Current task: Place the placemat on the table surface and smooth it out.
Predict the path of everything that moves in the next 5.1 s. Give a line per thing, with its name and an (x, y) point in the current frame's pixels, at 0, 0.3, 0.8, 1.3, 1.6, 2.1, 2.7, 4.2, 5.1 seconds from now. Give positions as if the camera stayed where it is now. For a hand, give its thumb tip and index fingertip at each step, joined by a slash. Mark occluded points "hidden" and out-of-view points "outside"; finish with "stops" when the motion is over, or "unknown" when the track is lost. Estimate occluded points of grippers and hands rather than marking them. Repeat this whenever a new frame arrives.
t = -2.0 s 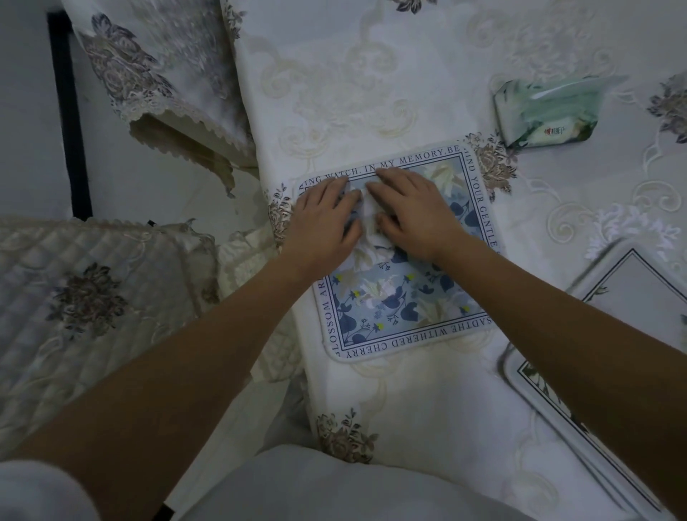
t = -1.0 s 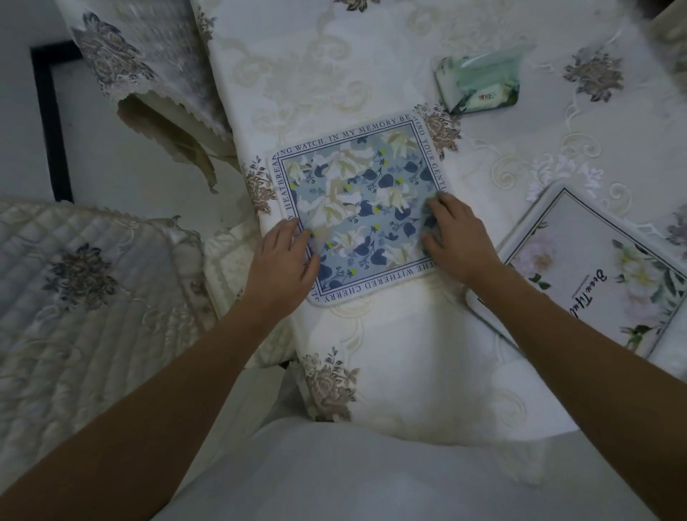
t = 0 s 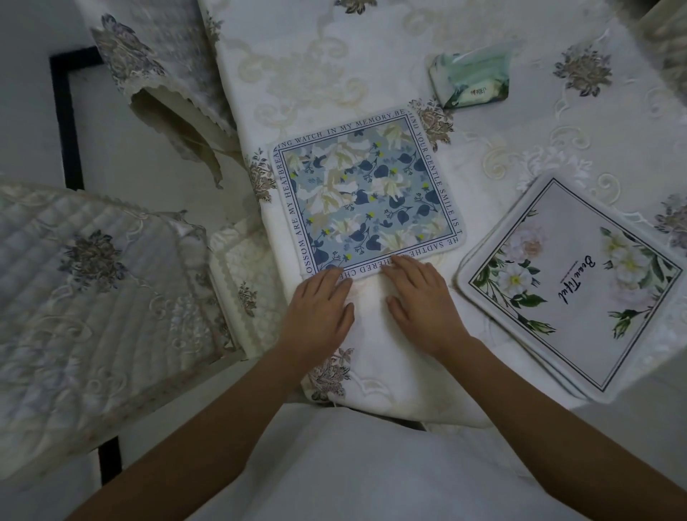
left hand: (348, 304)/(344, 283) (341, 305)/(338, 285) (337, 307)/(335, 285) (320, 279)/(317, 261) (312, 242)/(307, 227) (300, 178)/(294, 165) (336, 159)/(332, 143) (321, 294)/(314, 270) (342, 306)/(337, 282)
right hand: (391, 297)/(387, 269) (398, 293)/(394, 266) (407, 294)/(404, 265) (435, 255)/(439, 228) (428, 222)/(433, 197) (403, 159)/(410, 138) (343, 150)/(338, 132) (449, 267)/(452, 240) (423, 294)/(417, 265)

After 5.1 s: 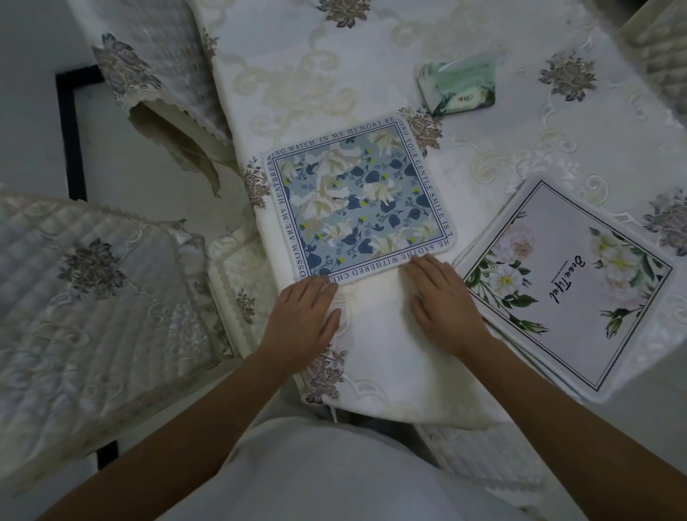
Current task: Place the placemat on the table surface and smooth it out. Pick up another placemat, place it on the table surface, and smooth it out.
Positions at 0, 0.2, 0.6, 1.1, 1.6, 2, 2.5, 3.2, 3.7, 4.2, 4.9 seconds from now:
white floral placemat with 'Beautiful' lettering: (565, 281) (565, 281) (565, 281) (565, 281) (565, 281) (565, 281) (565, 281) (565, 281) (559, 279) (551, 294) (509, 391)
left hand: (335, 308)/(330, 286) (349, 307)/(344, 285) (327, 309)/(323, 286) (302, 263)/(297, 245) (297, 232)/(291, 213) (299, 229)/(295, 216) (332, 310)/(330, 294) (462, 306)/(464, 283) (503, 257)/(497, 237) (502, 265)/(508, 253) (442, 331)/(468, 323)
right hand: (414, 296)/(409, 268) (384, 299)/(376, 270) (414, 292)/(409, 261) (424, 248)/(428, 220) (403, 211)/(412, 185) (400, 227)/(409, 201) (393, 329)/(401, 301) (529, 413)/(562, 400) (620, 357)/(631, 345) (620, 362)/(639, 341) outside/(636, 496)

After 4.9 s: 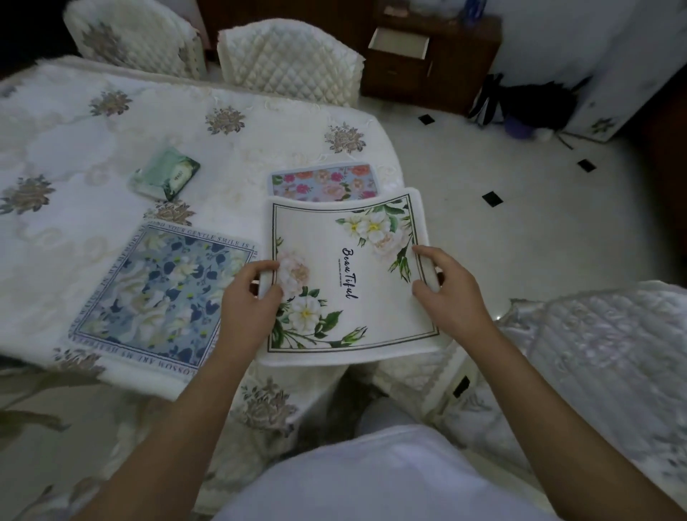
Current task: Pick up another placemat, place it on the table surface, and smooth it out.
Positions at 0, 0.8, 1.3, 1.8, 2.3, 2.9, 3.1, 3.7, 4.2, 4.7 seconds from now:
white floral placemat with 'Beautiful' lettering: (347, 275) (277, 500) outside outside hidden outside outside outside outside outside
left hand: (277, 285)/(281, 266) outside unknown
right hand: (417, 282)/(413, 248) (357, 436)/(329, 410) outside outside unknown

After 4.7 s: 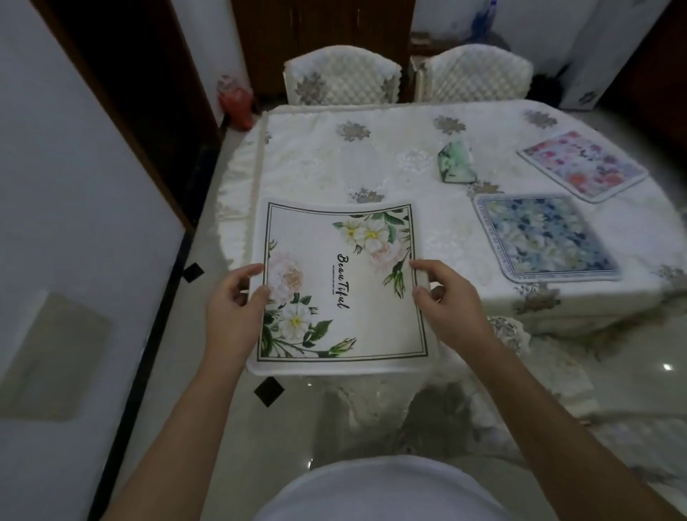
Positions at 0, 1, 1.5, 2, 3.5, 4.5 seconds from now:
white floral placemat with 'Beautiful' lettering: (340, 283) (376, 237) (374, 245) (375, 248) (378, 237) (374, 243)
left hand: (268, 286)/(265, 266) (329, 235)/(328, 224) (323, 244)/(317, 229) (365, 218)/(366, 205) (330, 238)/(328, 225) (325, 262)/(326, 247)
right hand: (417, 287)/(410, 263) (430, 235)/(423, 224) (427, 254)/(428, 239) (433, 274)/(432, 260) (429, 250)/(428, 233) (427, 254)/(425, 236)

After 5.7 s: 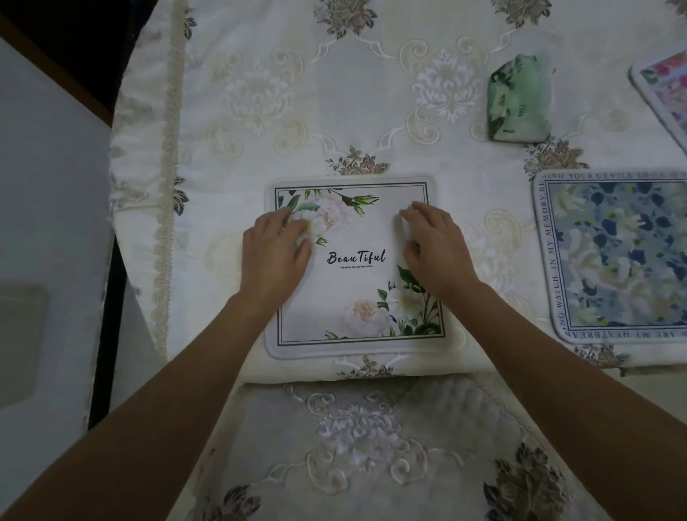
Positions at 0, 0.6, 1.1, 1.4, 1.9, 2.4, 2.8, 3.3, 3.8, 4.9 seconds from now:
left hand: (304, 242)/(302, 229) (306, 229)/(303, 208) (339, 216)/(332, 195) (309, 219)/(299, 198) (320, 217)/(312, 194) (301, 267)/(294, 247) (294, 340)/(288, 318) (299, 365)/(287, 329) (346, 389)/(339, 347) (329, 397)/(317, 362)
right hand: (416, 246)/(407, 216) (393, 220)/(392, 190) (362, 218)/(362, 192) (391, 219)/(390, 191) (375, 215)/(376, 188) (416, 258)/(421, 228) (437, 351)/(439, 310) (426, 332)/(436, 289) (409, 382)/(409, 335) (409, 395)/(403, 347)

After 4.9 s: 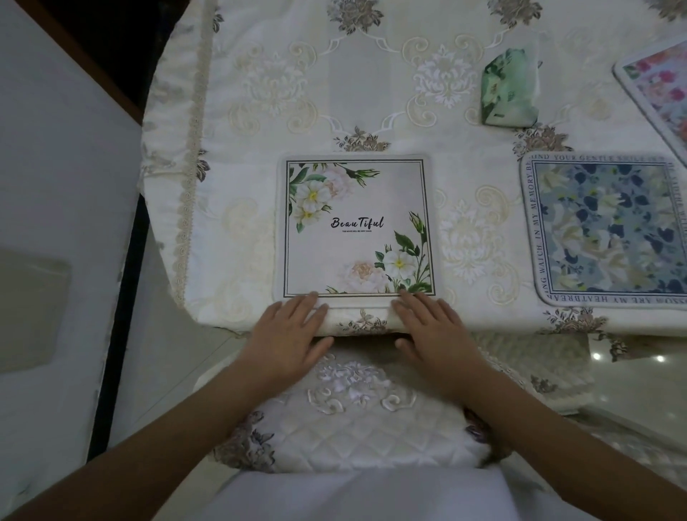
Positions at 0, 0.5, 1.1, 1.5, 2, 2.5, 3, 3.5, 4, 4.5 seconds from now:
left hand: (328, 339)/(318, 313) (299, 305)/(295, 287) (302, 193)/(298, 185) (337, 186)/(331, 172) (339, 187)/(334, 168) (294, 205)/(287, 187) (290, 298)/(287, 276) (343, 316)/(338, 291) (293, 314)/(292, 290) (298, 295)/(293, 270)
right hand: (400, 337)/(396, 301) (422, 309)/(425, 281) (414, 199)/(417, 179) (365, 185)/(363, 166) (345, 188)/(346, 166) (406, 197)/(408, 171) (414, 305)/(416, 274) (370, 318)/(369, 289) (411, 320)/(412, 286) (411, 303)/(417, 271)

